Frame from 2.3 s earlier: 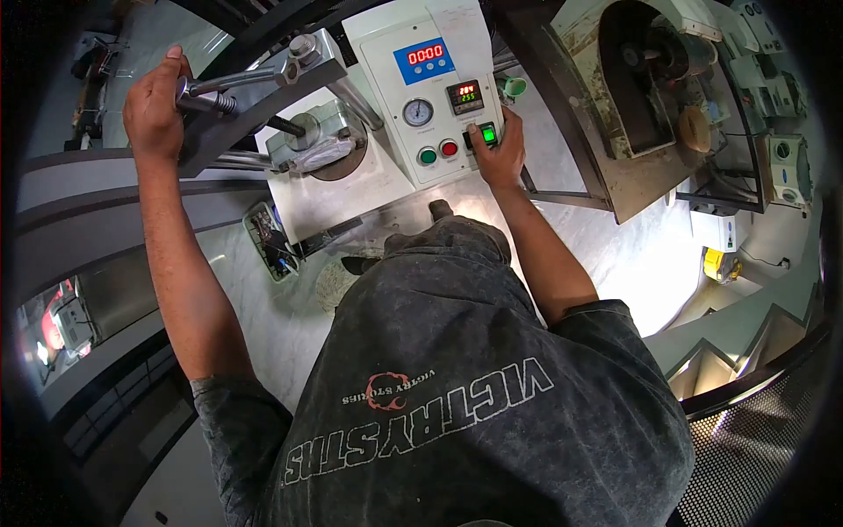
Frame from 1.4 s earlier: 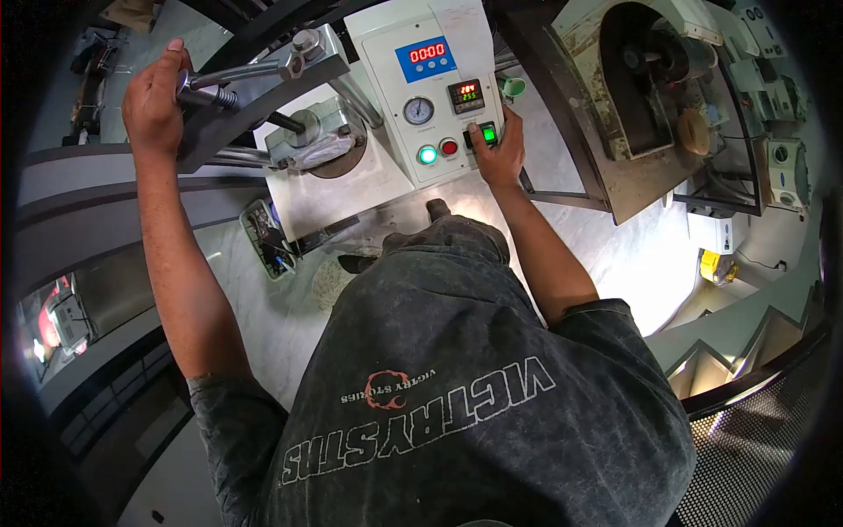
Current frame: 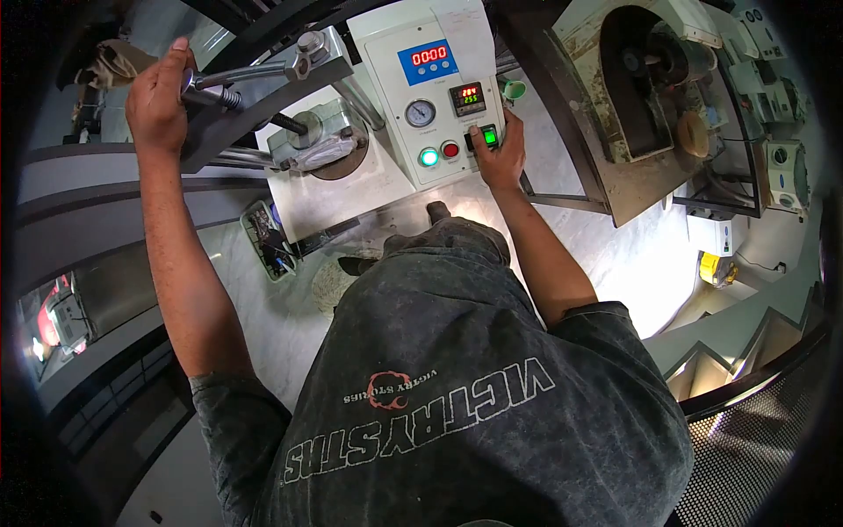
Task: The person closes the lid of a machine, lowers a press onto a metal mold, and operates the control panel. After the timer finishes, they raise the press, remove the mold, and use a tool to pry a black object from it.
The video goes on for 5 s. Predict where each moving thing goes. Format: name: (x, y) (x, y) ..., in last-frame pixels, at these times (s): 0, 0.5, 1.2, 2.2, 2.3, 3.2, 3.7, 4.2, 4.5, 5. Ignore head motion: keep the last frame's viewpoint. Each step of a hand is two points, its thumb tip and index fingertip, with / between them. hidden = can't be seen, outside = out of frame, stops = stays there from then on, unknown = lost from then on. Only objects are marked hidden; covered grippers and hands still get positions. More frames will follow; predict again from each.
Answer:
left hand: (181, 41)/(186, 66) (180, 40)/(186, 64) (180, 41)/(188, 67) (181, 41)/(190, 65) (180, 41)/(192, 61) (180, 46)/(191, 57) (180, 48)/(189, 49) (177, 41)/(187, 68) (177, 44)/(189, 58) (179, 40)/(186, 69)

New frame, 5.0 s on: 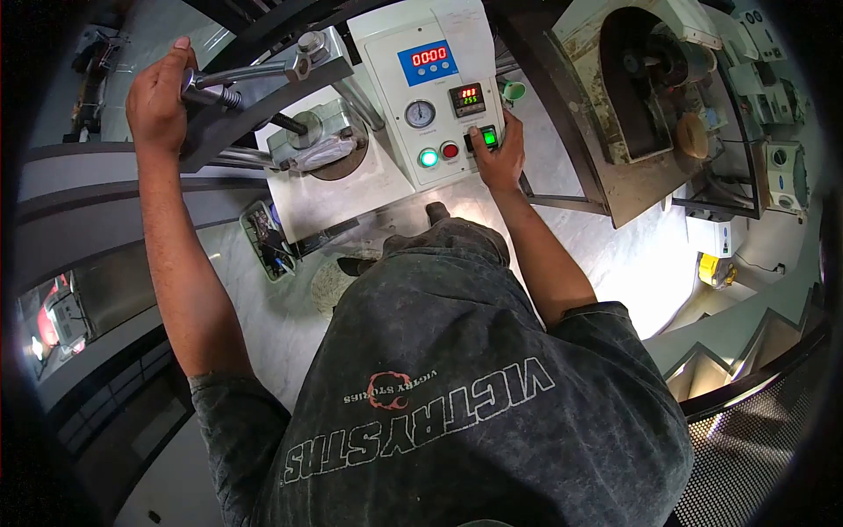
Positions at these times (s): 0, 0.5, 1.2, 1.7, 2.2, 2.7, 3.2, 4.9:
left hand: (180, 39)/(187, 68) (179, 46)/(191, 53) (183, 40)/(187, 67) (180, 52)/(189, 46) (180, 46)/(191, 50) (178, 46)/(191, 42) (179, 48)/(189, 45) (56, 127)/(94, 109)

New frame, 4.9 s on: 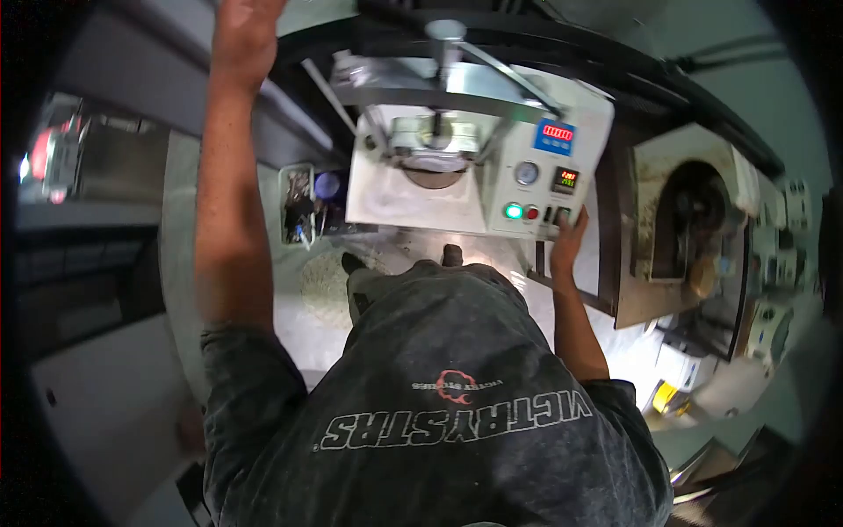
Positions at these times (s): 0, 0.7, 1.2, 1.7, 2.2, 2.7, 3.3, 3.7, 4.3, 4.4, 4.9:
left hand: outside (293, 319)/(296, 326) (284, 255)/(289, 262) (260, 307)/(264, 314) (266, 233)/(271, 239) (285, 202)/(291, 205) unknown
right hand: (561, 211)/(577, 200) (395, 258)/(404, 256) (334, 211)/(342, 211) (342, 243)/(349, 245) (418, 309)/(422, 312) (436, 322)/(443, 315) (545, 220)/(578, 220) (549, 217)/(578, 222) stops

